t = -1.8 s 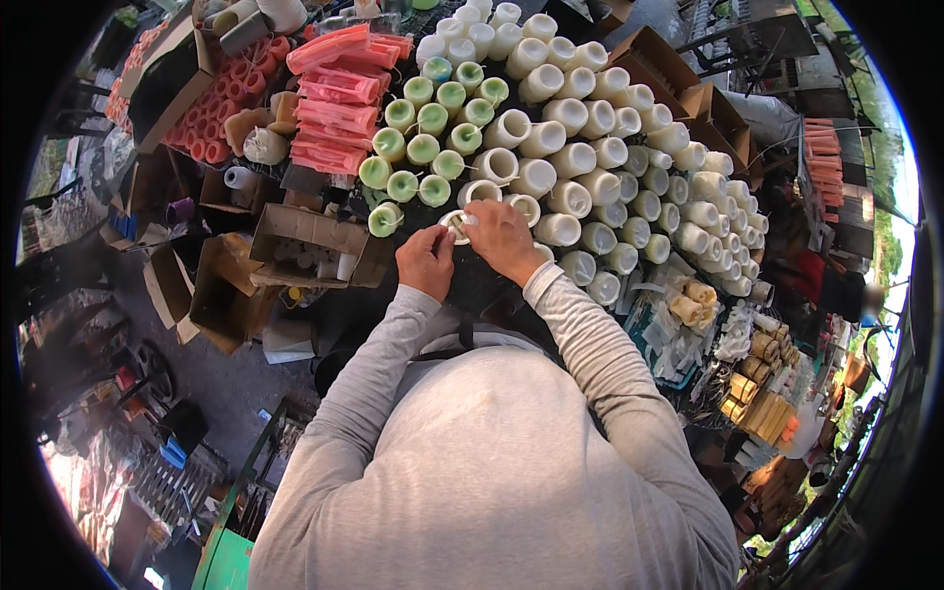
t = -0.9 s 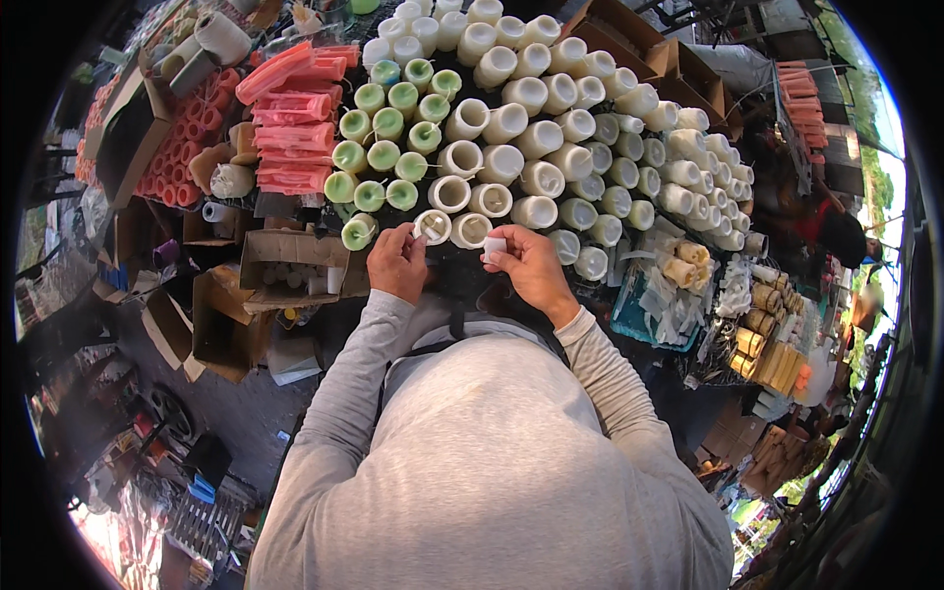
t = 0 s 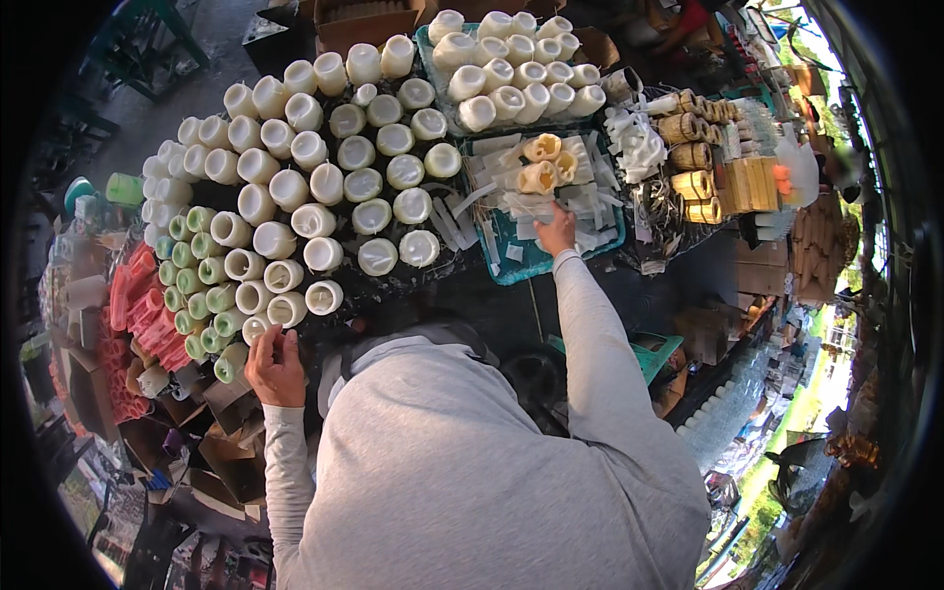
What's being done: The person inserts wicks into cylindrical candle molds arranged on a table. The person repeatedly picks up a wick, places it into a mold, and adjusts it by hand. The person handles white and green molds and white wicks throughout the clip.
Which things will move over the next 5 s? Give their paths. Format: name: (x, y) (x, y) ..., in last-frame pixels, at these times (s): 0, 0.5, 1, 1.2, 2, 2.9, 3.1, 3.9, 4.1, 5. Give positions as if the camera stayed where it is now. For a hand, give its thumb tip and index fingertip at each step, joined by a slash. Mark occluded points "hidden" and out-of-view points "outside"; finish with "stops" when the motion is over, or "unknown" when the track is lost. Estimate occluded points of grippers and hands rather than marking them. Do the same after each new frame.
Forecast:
white wax strip: (531, 230) (520, 224) (550, 250) (526, 273) (384, 320) (269, 354) (245, 320) hidden hidden hidden
left hand: (288, 333)/(279, 326) (384, 307)/(374, 296) (542, 259)/(541, 246) (529, 283)/(522, 277) (391, 308)/(393, 313) (268, 351)/(262, 343) (244, 326)/(234, 319) (255, 307)/(252, 295) (266, 280)/(262, 273) (254, 322)/(250, 317)
right hand: (534, 223)/(553, 202) (534, 237)/(539, 226) (559, 249)/(560, 242) (529, 270)/(525, 267) (453, 207)/(457, 201) (467, 226)/(477, 216) (405, 232)/(404, 232) (269, 279)/(269, 265) (284, 275)/(287, 265) (476, 241)/(484, 237)

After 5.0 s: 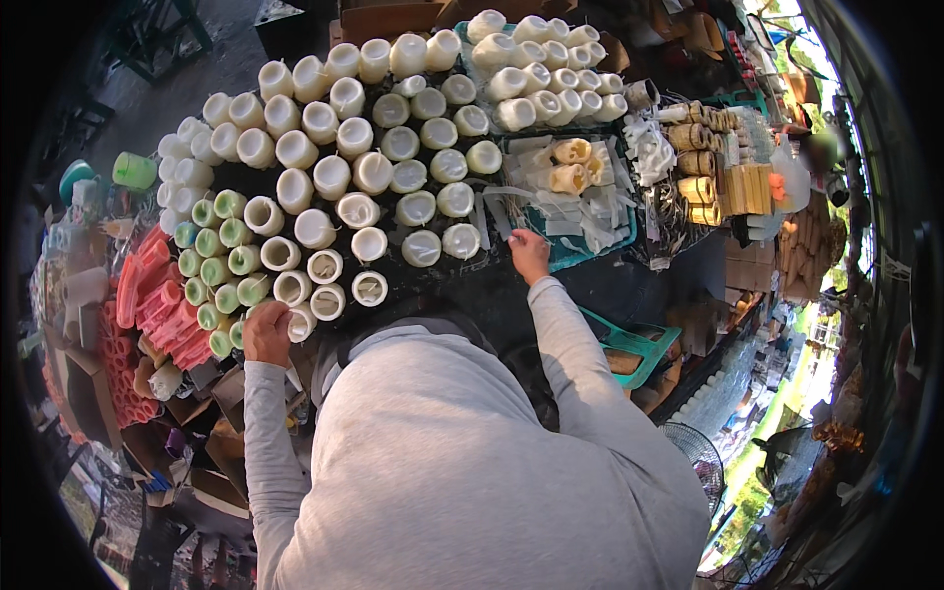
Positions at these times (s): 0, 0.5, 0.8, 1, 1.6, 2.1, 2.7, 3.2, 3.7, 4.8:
long white wax strip: (500, 220) (500, 220) (499, 204) (525, 198) (508, 238) (458, 272) (360, 338) (263, 285) (262, 304) hidden
left hand: (288, 314)/(283, 309) (284, 316)/(280, 310) (288, 309)/(277, 296) (335, 286)/(320, 268) (482, 238)/(471, 221) (446, 254)/(436, 237) (379, 330)/(370, 322) (309, 292)/(303, 292) (314, 309)/(309, 308) (315, 308)/(309, 305)
right hand: (504, 235)/(510, 231) (495, 230)/(499, 218) (502, 223)/(505, 217) (534, 211)/(533, 209) (500, 240)/(492, 238) (470, 253)/(470, 239) (399, 311)/(392, 292) (324, 253)/(325, 238) (311, 286)/(307, 278) (310, 288)/(298, 286)

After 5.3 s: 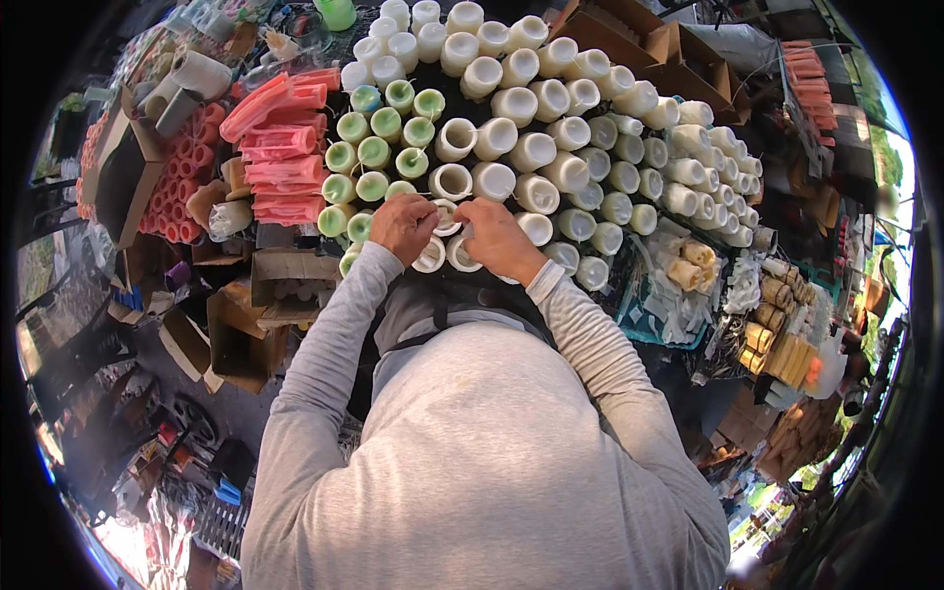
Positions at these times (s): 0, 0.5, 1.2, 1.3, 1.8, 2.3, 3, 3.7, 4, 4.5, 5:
long white wax strip: hidden (469, 216) (516, 212) (514, 217) hidden hidden hidden (438, 212) (442, 208) (520, 227) (500, 265)
left hand: (437, 216)/(433, 212) (437, 218)/(432, 214) (429, 235)/(430, 216) (436, 232)/(439, 218) (439, 209)/(443, 202) (445, 210)/(449, 201) (425, 212)/(428, 202) (424, 216)/(426, 205) (430, 213)/(430, 206) (426, 219)/(435, 204) (415, 218)/(418, 201)
right hand: (470, 236)/(459, 220) (469, 219)/(465, 203) (514, 206)/(511, 197) (510, 214)/(506, 204) (454, 234)/(446, 223) (458, 234)/(450, 225) (478, 233)/(471, 221) (444, 222)/(457, 213) (449, 221)/(456, 214) (535, 222)/(525, 217) (491, 269)/(501, 260)

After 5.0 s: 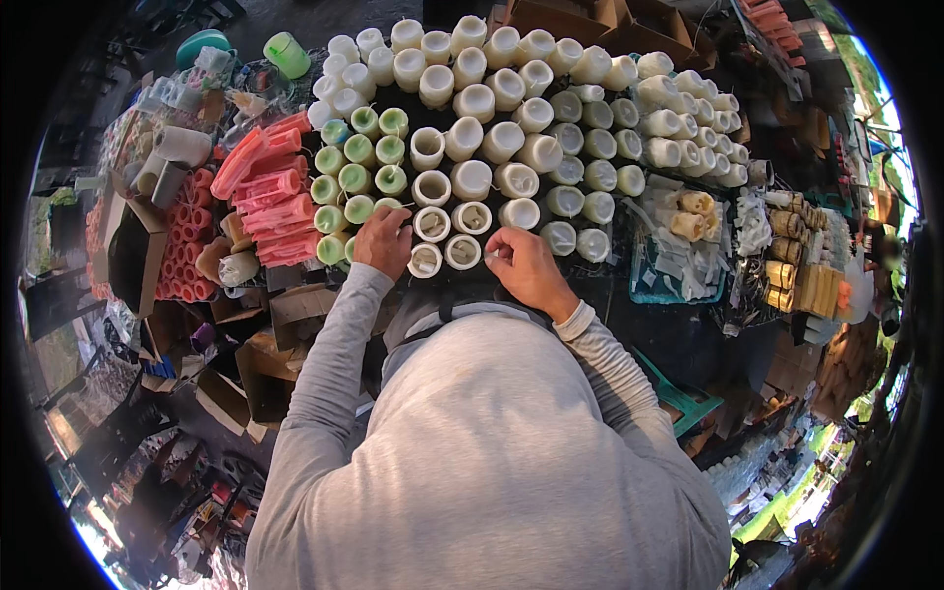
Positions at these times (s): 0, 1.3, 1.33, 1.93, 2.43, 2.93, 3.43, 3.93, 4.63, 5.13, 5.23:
white wax strip: hidden (651, 269) (651, 268) (641, 268) (680, 245) (656, 257) (601, 262) (506, 183) (458, 193) (437, 191) (435, 191)
left hand: (407, 231)/(406, 214) (568, 299)/(568, 287) (571, 299)/(570, 287) (590, 297)/(590, 285) (666, 257)/(671, 241) (655, 269)/(650, 268) (599, 282)/(593, 267) (445, 200)/(436, 197) (428, 187)/(430, 182) stops
right hand: (487, 260)/(494, 250) (646, 276)/(666, 273) (645, 276)/(665, 272) (645, 279)/(655, 271) (676, 256)/(675, 246) (667, 256)/(659, 256) (621, 261)/(608, 252) (519, 186)/(523, 179) (453, 197)/(456, 178) (442, 201)/(440, 187) (440, 202)/(437, 187)

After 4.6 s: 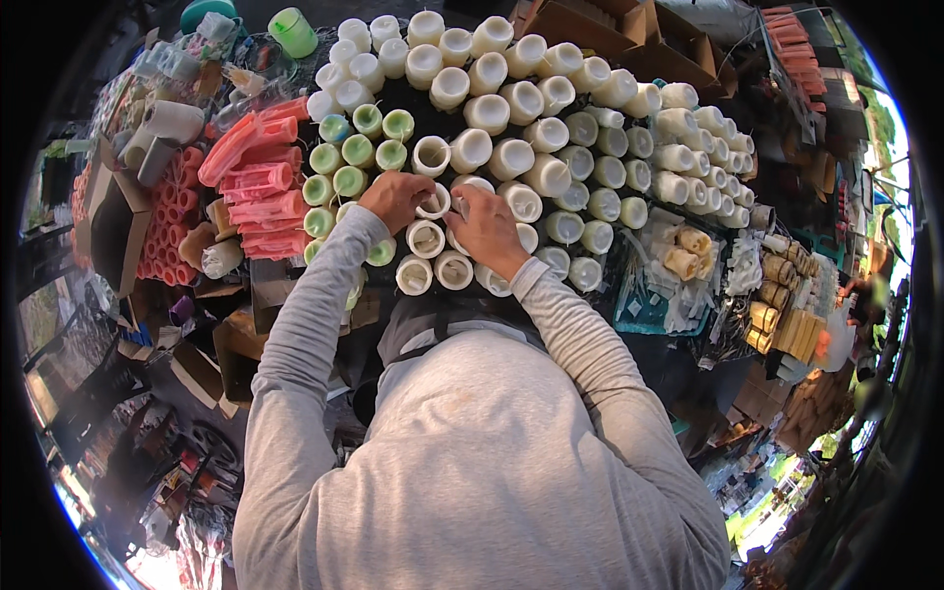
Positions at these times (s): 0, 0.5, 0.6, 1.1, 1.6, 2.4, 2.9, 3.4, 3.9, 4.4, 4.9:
white wax strip: (457, 208) (436, 206) (433, 205) (512, 234) hidden hidden hidden hidden hidden hidden hidden
curved white wax strip: hidden hidden hidden hidden (619, 240) (512, 220) (437, 206) (438, 205) (463, 197) (491, 221) (480, 199)
left hand: (426, 197)/(429, 191) (426, 194)/(430, 189) (426, 192)/(431, 186) (418, 192)/(419, 186) (390, 187)/(392, 180) (418, 184)/(421, 177) (432, 188)/(436, 182) (432, 188)/(435, 179) (445, 214)/(448, 200) (427, 216)/(430, 213) (440, 215)/(447, 193)
right hand: (451, 212)/(457, 193) (440, 217)/(439, 201) (437, 217)/(436, 201) (523, 243)/(530, 233) (634, 262)/(641, 253) (533, 233)/(540, 221) (436, 214)/(436, 201) (438, 212)/(442, 203) (470, 199)/(467, 197) (488, 206)/(477, 200) (497, 203)/(500, 197)

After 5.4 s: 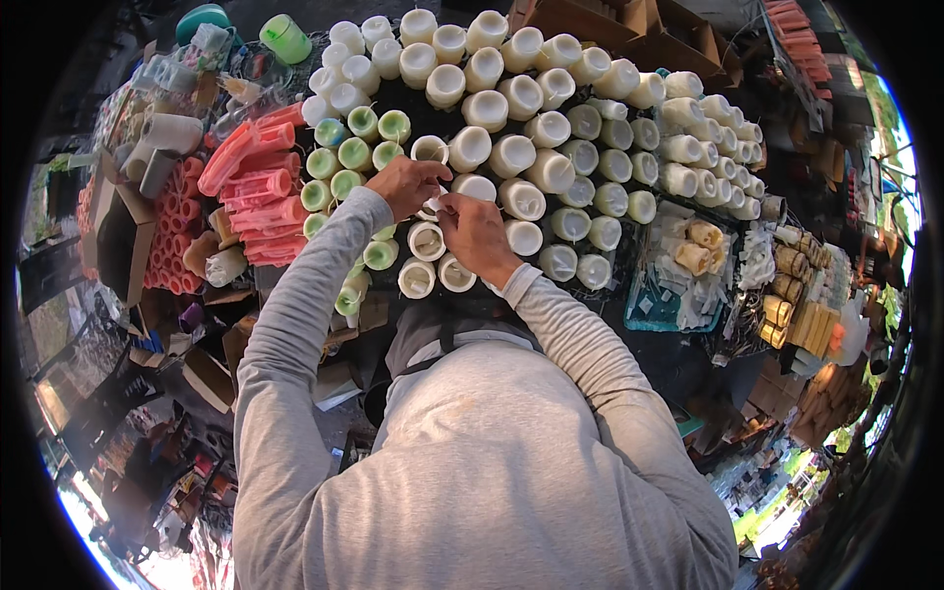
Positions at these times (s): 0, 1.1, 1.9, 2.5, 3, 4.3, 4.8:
curved white wax strip: (440, 204) (476, 211) (470, 217) (425, 248) (465, 280) (448, 208) (432, 209)
left hand: (435, 191)/(444, 176) (414, 196)/(422, 181) (419, 196)/(423, 192) (415, 247)/(416, 243) (413, 230)/(413, 216) (426, 198)/(427, 192) (426, 195)/(428, 188)
right hand: (440, 213)/(440, 204) (469, 218)/(467, 207) (461, 223)/(466, 210) (420, 267)/(431, 263) (456, 270)/(457, 271) (451, 225)/(448, 199) (440, 219)/(442, 199)

